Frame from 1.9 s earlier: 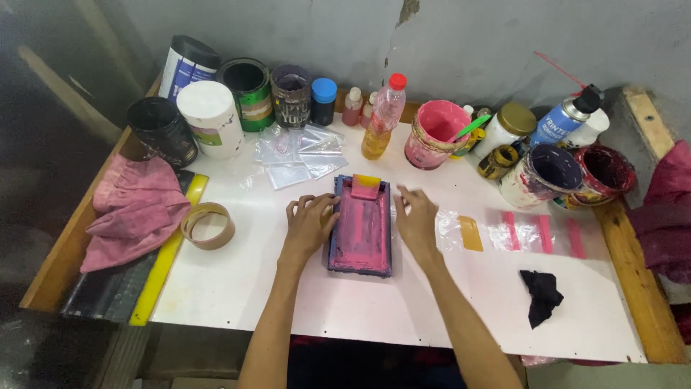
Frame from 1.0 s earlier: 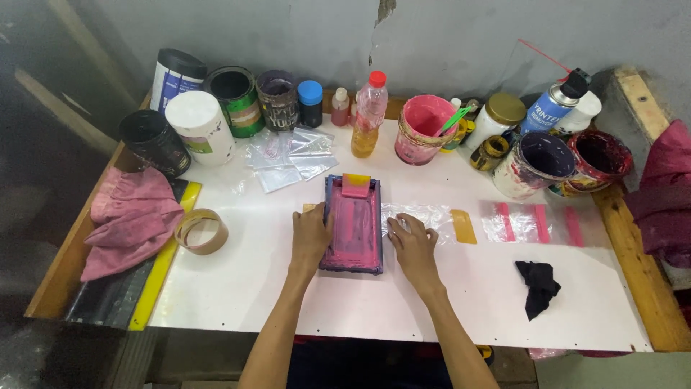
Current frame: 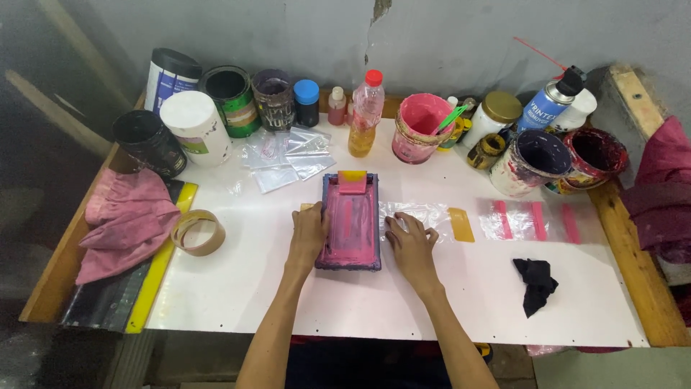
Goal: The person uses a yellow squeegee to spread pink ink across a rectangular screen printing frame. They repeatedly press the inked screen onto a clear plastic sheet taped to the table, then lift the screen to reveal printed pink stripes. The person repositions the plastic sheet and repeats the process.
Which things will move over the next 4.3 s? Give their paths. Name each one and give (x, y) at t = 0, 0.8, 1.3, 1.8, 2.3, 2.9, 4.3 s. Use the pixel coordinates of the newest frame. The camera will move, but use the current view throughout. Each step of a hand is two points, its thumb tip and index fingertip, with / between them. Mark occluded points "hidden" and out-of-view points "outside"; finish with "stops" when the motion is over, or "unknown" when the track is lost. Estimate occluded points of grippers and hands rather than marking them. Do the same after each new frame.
blue screen printing frame with pink ink: (350, 223) (304, 182) (378, 220) (412, 237) (417, 224) (400, 220) (386, 222)
small yellow squeegee: (352, 182) (293, 138) (379, 176) (414, 194) (422, 184) (399, 181) (385, 184)
left hand: (329, 211)/(324, 207) (275, 179)/(272, 174) (353, 208)/(352, 205) (393, 224)/(387, 220) (329, 221)/(315, 199) (327, 215)/(329, 207) (320, 219)/(324, 207)
right hand: (388, 234)/(385, 219) (390, 234)/(387, 223) (408, 227)/(409, 219) (435, 246)/(438, 240) (442, 234)/(443, 231) (423, 227)/(424, 224) (409, 229)/(413, 224)

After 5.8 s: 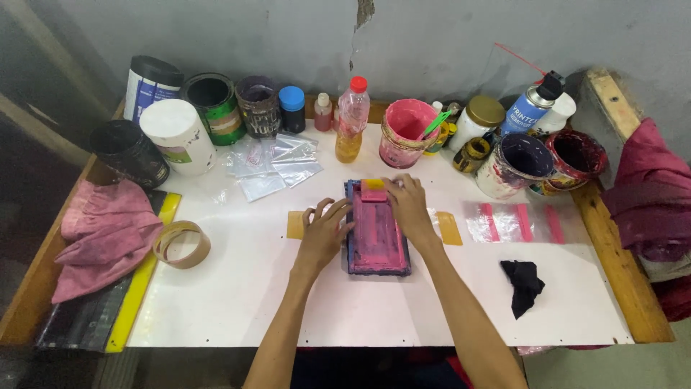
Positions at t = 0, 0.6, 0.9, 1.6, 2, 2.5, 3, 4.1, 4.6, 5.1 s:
small yellow squeegee: (374, 189) (372, 190) (373, 202) (374, 200) (375, 199) (372, 196) (371, 212) (374, 198) stops
right hand: (388, 190)/(381, 180) (377, 184)/(375, 181) (380, 202)/(373, 200) (382, 200)/(375, 198) (383, 199)/(376, 198) (380, 195)/(373, 194) (381, 211)/(373, 212) (384, 194)/(377, 197) (383, 195)/(376, 196) (380, 193)/(372, 192)

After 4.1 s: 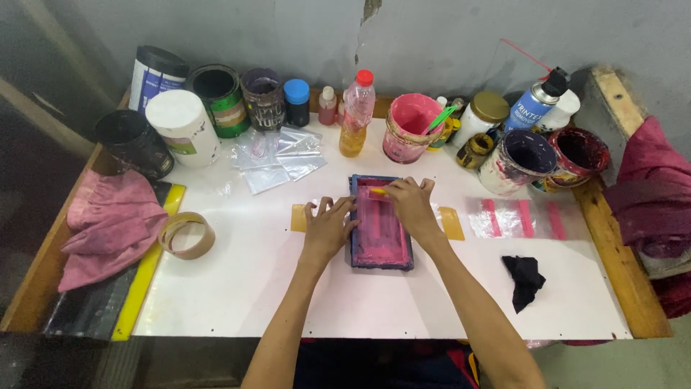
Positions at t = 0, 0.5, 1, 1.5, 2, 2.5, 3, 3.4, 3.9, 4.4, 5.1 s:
small yellow squeegee: (379, 193) (377, 192) (376, 190) (377, 218) (378, 253) (382, 194) (376, 205) (377, 244) (383, 191) (377, 182) (381, 183)
left hand: (356, 221)/(354, 210) (357, 222)/(355, 211) (356, 221)/(354, 212) (357, 221)/(354, 211) (357, 222)/(354, 212) (357, 222)/(354, 211) (358, 222)/(355, 210) (358, 222)/(354, 211) (357, 222)/(355, 211) (356, 221)/(355, 211) (312, 222)/(326, 209)
right hand: (390, 190)/(382, 192) (388, 190)/(381, 191) (385, 188)/(377, 187) (390, 218)/(380, 218) (400, 258)/(384, 254) (394, 193)/(386, 195) (385, 205)/(378, 206) (394, 248)/(382, 244) (396, 191)/(387, 191) (383, 179)/(377, 175) (414, 195)/(414, 186)

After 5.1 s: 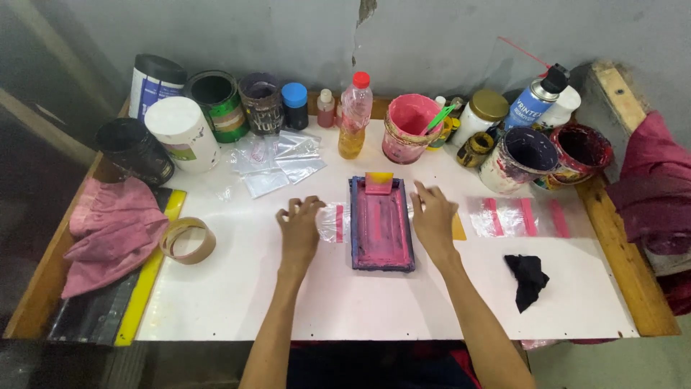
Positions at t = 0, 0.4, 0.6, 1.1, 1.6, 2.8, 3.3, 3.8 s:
blue screen printing frame with pink ink: (381, 224) (380, 224) (379, 222) (381, 222) (398, 219) (419, 225) stops
small yellow squeegee: (379, 183) (379, 183) (379, 183) (380, 181) (395, 179) (415, 185) stops
left hand: (311, 224)/(324, 210) (298, 231)/(318, 218) stops
right hand: (413, 194)/(412, 185) (404, 239)/(409, 235) (405, 238)/(410, 236) (407, 237)/(410, 235) (424, 237)/(427, 234) (446, 238)/(448, 235) stops

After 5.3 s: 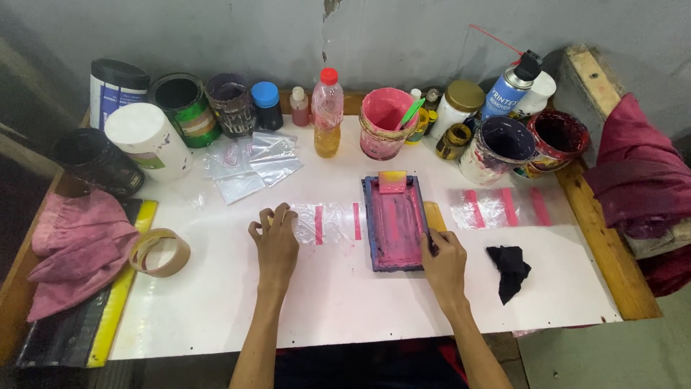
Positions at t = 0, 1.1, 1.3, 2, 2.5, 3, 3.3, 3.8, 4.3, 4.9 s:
small yellow squeegee: (392, 182) (391, 181) (390, 190) (391, 193) (392, 187) (389, 190) (389, 198) (394, 247) (400, 199) (387, 194)
left hand: (281, 230)/(294, 219) (377, 253)/(372, 234) (374, 250)/(372, 233) (375, 248)/(372, 236) (375, 243)/(372, 237) (376, 243)/(371, 239) (376, 243)/(370, 239) (375, 242)/(371, 238) (373, 237)/(370, 238) (369, 236)/(370, 238)
right hand: (423, 236)/(427, 230) (399, 177)/(392, 171) (402, 187)/(393, 185) (403, 191)/(395, 192) (403, 185)/(398, 184) (399, 188)/(394, 189) (402, 197)/(395, 196) (416, 253)/(402, 249) (416, 200)/(402, 197) (402, 190)/(389, 191)

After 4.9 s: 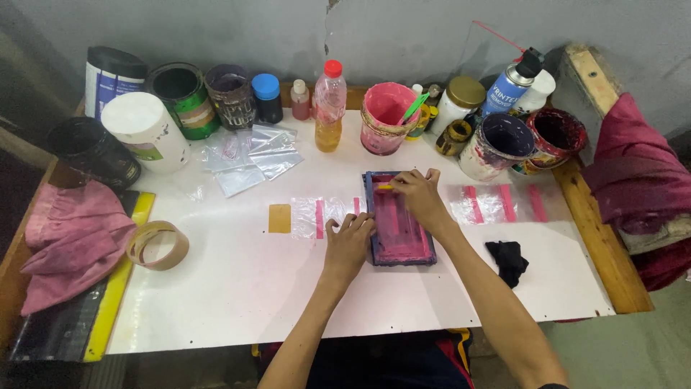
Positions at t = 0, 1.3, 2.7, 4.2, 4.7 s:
small yellow squeegee: (388, 189) (393, 189) (390, 188) (399, 233) (402, 190)
right hand: (403, 186)/(389, 186) (408, 187)/(399, 187) (404, 186)/(393, 185) (416, 232)/(401, 234) (416, 190)/(403, 189)

